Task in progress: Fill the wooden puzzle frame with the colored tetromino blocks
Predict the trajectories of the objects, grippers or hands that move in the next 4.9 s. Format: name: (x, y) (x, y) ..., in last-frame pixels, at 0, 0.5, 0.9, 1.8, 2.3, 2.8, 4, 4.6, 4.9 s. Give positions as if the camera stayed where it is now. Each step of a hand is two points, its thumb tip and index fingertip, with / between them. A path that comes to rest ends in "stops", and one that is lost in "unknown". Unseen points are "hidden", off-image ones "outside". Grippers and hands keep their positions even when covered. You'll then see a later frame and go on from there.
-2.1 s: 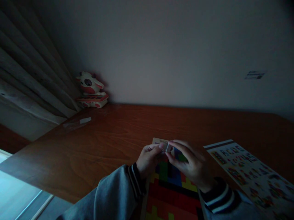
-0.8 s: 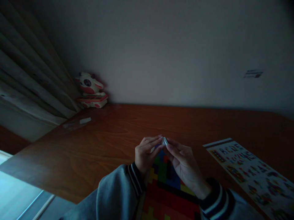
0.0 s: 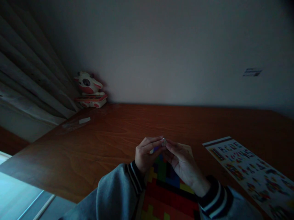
small white blocks: (164, 142) (163, 141) (161, 142) (166, 153) (166, 151) (166, 150) (160, 130) (169, 142) (170, 143)
left hand: (165, 149)/(165, 141) (164, 147)/(162, 137) (163, 145)/(166, 142) (166, 149)/(168, 154) (169, 152)/(171, 154) (171, 155)/(172, 154) (164, 132)/(163, 131) (174, 145)/(175, 144) (175, 144)/(179, 145)
right hand: (168, 145)/(166, 141) (167, 147)/(166, 142) (164, 150)/(164, 146) (167, 156)/(162, 145) (168, 155)/(164, 146) (169, 155)/(165, 147) (173, 140)/(172, 140) (176, 148)/(170, 138) (175, 149)/(170, 140)

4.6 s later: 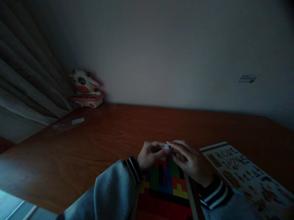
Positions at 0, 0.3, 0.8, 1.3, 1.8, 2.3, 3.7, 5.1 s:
small white blocks: (166, 147) (167, 148) (160, 138) (161, 139) (162, 140) (165, 142) (163, 150) hidden
left hand: (172, 151)/(173, 150) (173, 151)/(176, 151) (165, 140)/(165, 141) (166, 141)/(165, 141) (166, 142)/(166, 143) (169, 146)/(169, 145) (149, 129)/(151, 130) (155, 132)/(156, 134)
right hand: (173, 154)/(167, 143) (172, 155)/(168, 145) (180, 153)/(178, 149) (180, 156)/(177, 152) (178, 152)/(177, 148) (176, 149)/(172, 141) (166, 150)/(163, 149) (166, 148)/(164, 149)

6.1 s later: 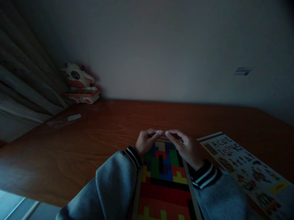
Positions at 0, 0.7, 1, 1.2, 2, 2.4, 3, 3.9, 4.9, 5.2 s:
small white blocks: (164, 133) (155, 128) (160, 132) (161, 133) (166, 139) hidden hidden (160, 145) stops
left hand: (163, 133)/(164, 135) (158, 128)/(158, 131) (163, 133)/(162, 135) (165, 134)/(163, 138) (161, 131)/(160, 136) (159, 128)/(158, 138) (162, 133)/(163, 141) (155, 142)/(160, 136) (156, 144)/(159, 143) (156, 144)/(160, 143)
right hand: (168, 136)/(166, 134) (158, 142)/(160, 141) (164, 138)/(161, 132) (165, 139)/(161, 133) (167, 135)/(165, 136) (160, 140)/(163, 141) (166, 136)/(164, 133) (165, 142)/(165, 143) (164, 140)/(165, 141) (160, 145)/(163, 140)

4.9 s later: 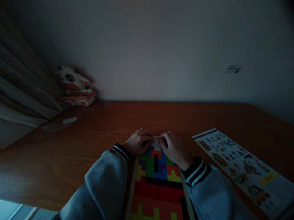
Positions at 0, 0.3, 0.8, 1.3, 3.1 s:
left hand: (151, 143)/(155, 142) (151, 143)/(155, 142) (151, 143)/(156, 142) (145, 127)/(146, 125) (135, 134)/(129, 141)
right hand: (160, 139)/(160, 140) (156, 144)/(159, 139) (159, 139)/(160, 139) (181, 122)/(183, 133) (188, 134)/(190, 150)

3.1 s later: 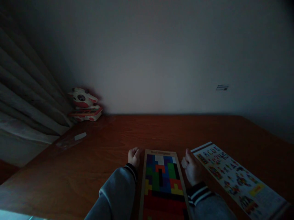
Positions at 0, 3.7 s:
wooden puzzle frame: (162, 185) (155, 162)
set of colored tetromino blocks: (162, 185) (152, 163)
left hand: (141, 149)/(137, 156) (126, 196)/(126, 174)
right hand: (188, 150)/(190, 164) (151, 194)/(153, 171)

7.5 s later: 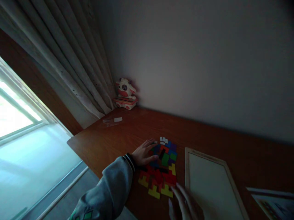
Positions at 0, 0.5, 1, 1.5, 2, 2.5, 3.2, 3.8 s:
left hand: (157, 158)/(158, 144) (151, 184)/(150, 157) (155, 188)/(154, 160) (155, 185)/(154, 162) (154, 180)/(153, 161) (155, 181)/(158, 171) (168, 157)/(167, 144) (154, 163)/(154, 148)

